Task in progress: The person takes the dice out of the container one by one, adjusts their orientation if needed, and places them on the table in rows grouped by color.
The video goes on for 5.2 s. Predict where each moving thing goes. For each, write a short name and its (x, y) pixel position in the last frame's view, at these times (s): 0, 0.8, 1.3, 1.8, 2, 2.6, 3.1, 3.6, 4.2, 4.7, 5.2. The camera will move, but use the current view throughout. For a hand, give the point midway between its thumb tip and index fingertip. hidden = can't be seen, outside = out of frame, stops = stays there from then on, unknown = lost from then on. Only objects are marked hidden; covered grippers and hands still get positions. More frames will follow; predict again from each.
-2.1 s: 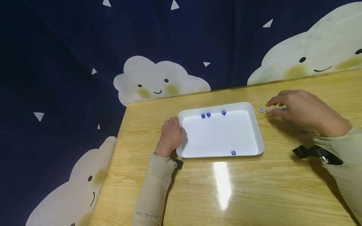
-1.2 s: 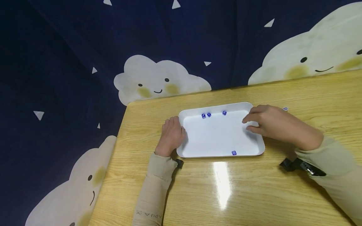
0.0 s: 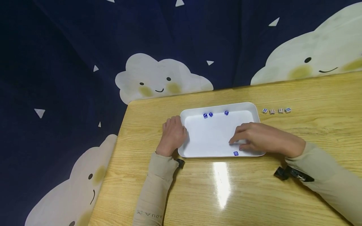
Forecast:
blue die with white pips: (236, 153) (236, 153) (236, 153) (236, 153) (236, 153) (237, 147) (240, 140) (246, 130) (255, 120) (262, 112) (266, 111)
right hand: (236, 146) (235, 153) (235, 155) (235, 155) (235, 154) (237, 149) (240, 142) (247, 132) (257, 122) (263, 116) (267, 114)

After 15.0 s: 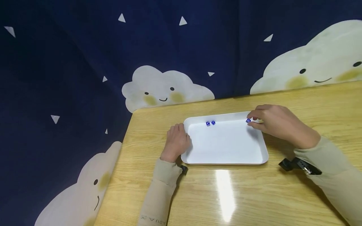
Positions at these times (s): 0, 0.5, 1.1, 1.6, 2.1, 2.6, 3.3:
blue die with white pips: (248, 121) (256, 120) (265, 121) (267, 122) (269, 124) stops
right hand: (250, 123) (259, 122) (266, 124) (268, 124) (271, 125) stops

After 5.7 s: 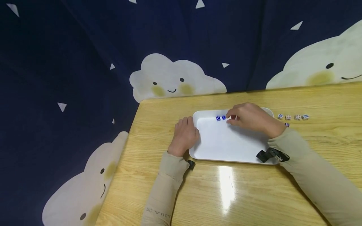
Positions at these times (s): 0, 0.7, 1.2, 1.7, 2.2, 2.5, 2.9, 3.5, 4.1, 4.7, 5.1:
blue die with white pips: (224, 117) (224, 117) (224, 118) (224, 118) (227, 120) (227, 122) (227, 122) (228, 119) (234, 113) (250, 113) (261, 116)
right hand: (229, 121) (227, 120) (226, 120) (227, 120) (229, 121) (229, 123) (229, 124) (230, 122) (236, 115) (251, 116) (263, 119)

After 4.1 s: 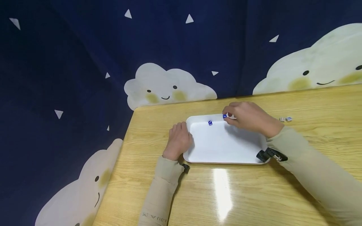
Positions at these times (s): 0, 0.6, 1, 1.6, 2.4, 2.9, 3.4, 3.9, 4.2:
blue die with white pips: (225, 116) (238, 116) (249, 119) (263, 119) (273, 120) (278, 121) (280, 123) (282, 126) (282, 126)
right hand: (226, 119) (239, 118) (250, 121) (264, 121) (274, 123) (279, 123) (281, 125) (282, 127) (282, 127)

